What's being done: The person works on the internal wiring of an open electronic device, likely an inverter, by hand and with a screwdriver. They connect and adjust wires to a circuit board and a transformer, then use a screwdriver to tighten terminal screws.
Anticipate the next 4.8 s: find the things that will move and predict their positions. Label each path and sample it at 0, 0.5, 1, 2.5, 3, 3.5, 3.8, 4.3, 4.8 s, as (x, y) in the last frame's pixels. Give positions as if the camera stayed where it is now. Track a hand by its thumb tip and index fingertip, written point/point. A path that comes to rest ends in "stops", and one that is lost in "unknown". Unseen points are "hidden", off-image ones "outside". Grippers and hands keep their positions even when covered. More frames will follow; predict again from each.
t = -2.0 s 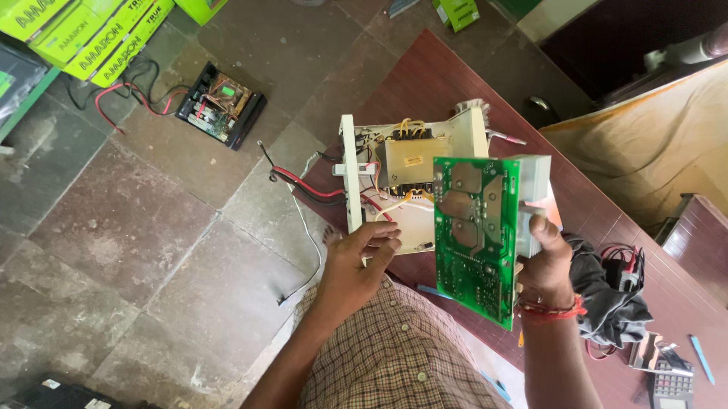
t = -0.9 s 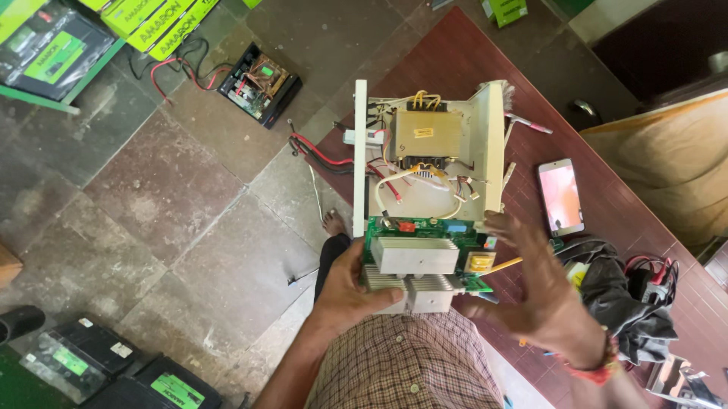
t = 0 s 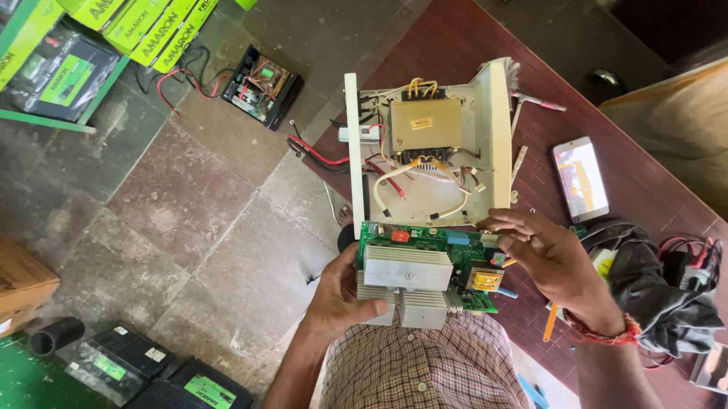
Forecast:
green circuit board with heat sinks: (425, 270) (431, 277) (421, 273) (422, 254) (425, 254) (428, 250) (427, 246) (426, 240) (417, 244)
thick red cable: (333, 162) (333, 162) (333, 162) (333, 162) (328, 166) (329, 169) (327, 170) (323, 174) (322, 175)
left hand: (383, 306)/(383, 248) (392, 310)/(393, 257) (396, 308)/(388, 259) (391, 216)/(393, 200) (393, 219)/(386, 220) (396, 222)/(396, 223) (398, 226)/(390, 228) (405, 219)/(395, 213) (387, 225)/(387, 227)
right hand: (504, 244)/(491, 216) (521, 277)/(478, 258) (474, 296)/(452, 279) (424, 271)/(422, 261) (425, 276)/(426, 269) (426, 272)/(430, 259) (424, 267)/(427, 258) (419, 261)/(423, 255) (416, 262)/(420, 255)

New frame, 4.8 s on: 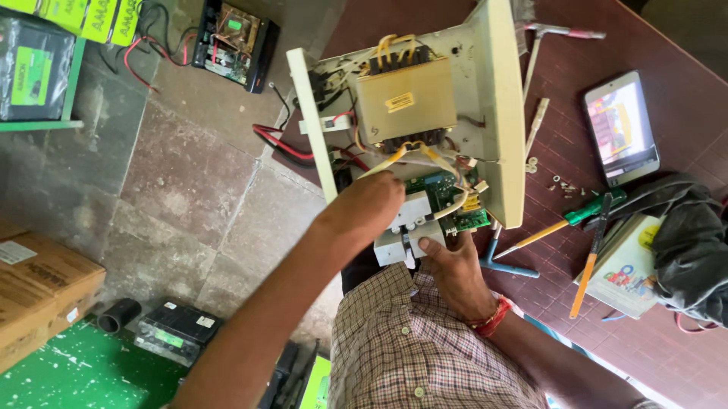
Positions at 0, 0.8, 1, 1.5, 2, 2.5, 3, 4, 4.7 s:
green circuit board with heat sinks: (428, 216) (421, 224) (422, 227) (420, 224) (418, 224) (415, 228) (418, 227) (422, 227) (433, 225)
thick red cable: (305, 156) (294, 153) (294, 152) (293, 151) (294, 146) (305, 146) (266, 134) (290, 147) (299, 151)
left hand: (390, 200)/(392, 200) (370, 212)/(374, 207) (367, 218)/(371, 218) (365, 220)/(368, 218) (361, 217)/(360, 211) (335, 202)/(342, 183) (298, 161)/(306, 144) (343, 198)/(344, 189) (385, 210)/(377, 206)
right hand: (427, 240)/(434, 225) (422, 249)/(428, 233) (421, 251)/(427, 233) (424, 249)/(427, 226) (419, 249)/(425, 232) (420, 256)/(428, 239) (424, 251)/(430, 233) (427, 252)/(424, 248) (421, 250)/(427, 232)

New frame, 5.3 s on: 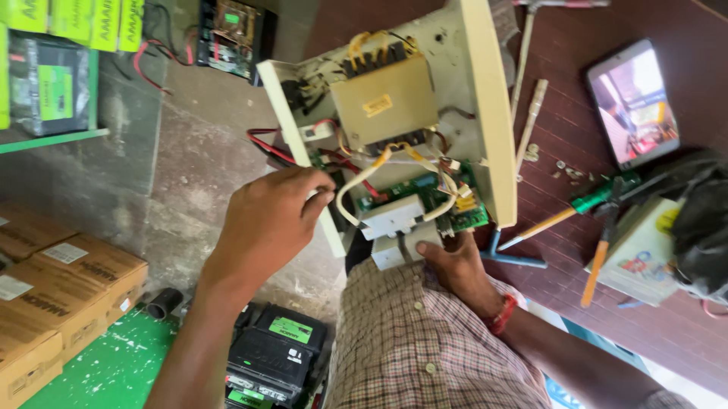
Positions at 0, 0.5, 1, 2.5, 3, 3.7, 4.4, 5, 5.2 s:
cream and yellow transformer lead: (347, 186) (347, 186) (363, 175) (366, 166) (346, 185) (352, 184) stops
left hand: (327, 197)/(322, 191) (289, 206)/(295, 194) (361, 224)/(364, 200) (361, 170)/(351, 171) (352, 219)/(354, 196) (341, 212)/(343, 210) (318, 192)/(338, 185) (320, 186)/(325, 190) (327, 186)/(332, 187)
right hand: (421, 245)/(430, 220) (428, 243)/(435, 236) (424, 243)/(433, 226) (407, 239)/(412, 229) (407, 235)/(426, 216) (406, 240)/(429, 211) stops

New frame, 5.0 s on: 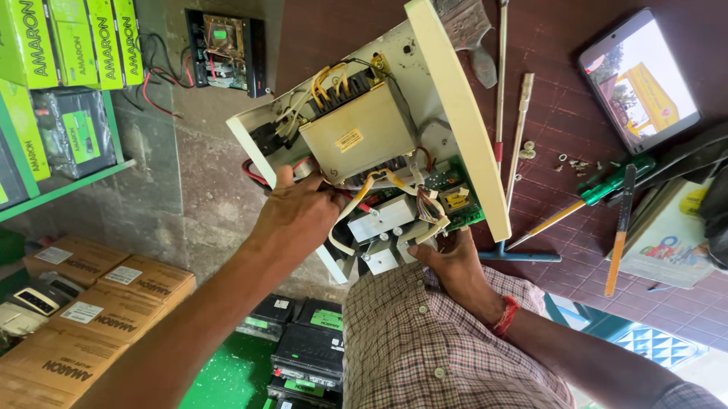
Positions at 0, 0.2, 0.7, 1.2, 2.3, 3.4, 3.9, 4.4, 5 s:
green circuit board with heat sinks: (409, 218) (410, 217) (411, 218) (414, 215) (415, 220) (414, 211) (414, 211) (410, 203) (429, 202)
thick black cable: hidden hidden hidden hidden (269, 195) (274, 186) (277, 188) (271, 190) (251, 184)
left hand: (317, 208)/(324, 209) (323, 208)/(329, 206) (326, 208)/(332, 209) (328, 209)/(331, 214) (334, 214)/(329, 220) (336, 209)/(332, 219) (340, 206)/(332, 210) (284, 209)/(273, 187) (295, 202)/(287, 192)
right hand: (412, 249)/(434, 218) (414, 247)/(433, 217) (416, 246)/(434, 216) (420, 247)/(432, 226) (429, 246)/(438, 232) (423, 255)/(421, 244) (422, 240)/(419, 232) (427, 228)/(424, 218) (440, 229)/(435, 219)

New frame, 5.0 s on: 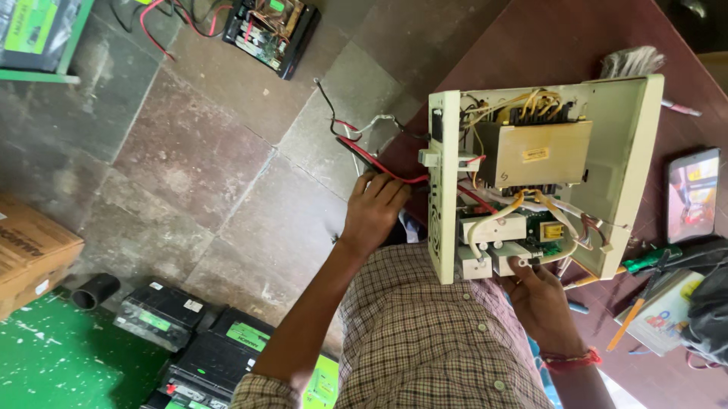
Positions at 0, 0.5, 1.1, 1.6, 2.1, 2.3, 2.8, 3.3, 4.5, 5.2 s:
green circuit board with heat sinks: (510, 236) (498, 229) (504, 227) (503, 224) (503, 226) (502, 225) (497, 220) (500, 218) (512, 222) (513, 224)
thick black cable: (366, 166) (355, 169) (356, 187) (354, 183) (359, 174) (363, 169) (389, 189) stops
left hand: (403, 198)/(405, 186) (402, 193)/(401, 184) (401, 194)/(408, 181) (404, 191)/(407, 180) (408, 188)/(405, 176) (427, 180)/(425, 169) (443, 173)/(438, 153) (472, 266)/(467, 245) (476, 259)/(468, 237) (479, 265)/(470, 235)
right hand: (519, 260)/(507, 252) (511, 250)/(499, 243) (516, 246)/(500, 242) (511, 247)/(498, 236) (513, 249)/(501, 234) (512, 251)/(500, 235) (516, 256)/(504, 242) (518, 254)/(498, 241) (522, 254)/(510, 243) (528, 239)/(535, 220)

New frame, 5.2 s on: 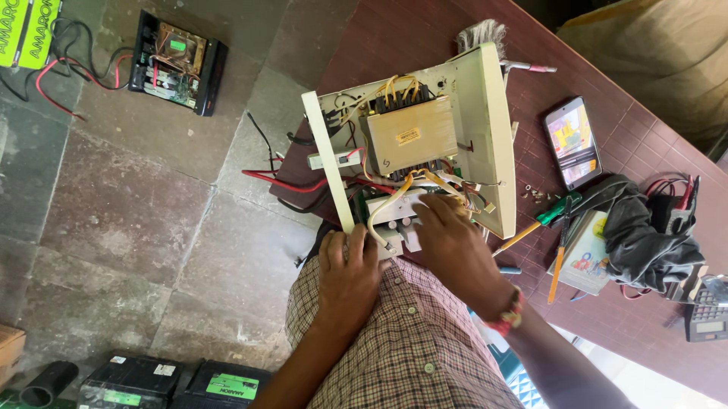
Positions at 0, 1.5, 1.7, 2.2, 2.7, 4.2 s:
left hand: (388, 263)/(370, 237) (400, 247)/(392, 233) (395, 259)/(394, 244) (384, 260)/(389, 242) stops
right hand: (416, 230)/(417, 211) (421, 226)/(412, 193) (413, 228)/(403, 194) (411, 225)/(399, 187) (408, 219)/(398, 190) (416, 216)/(403, 197)

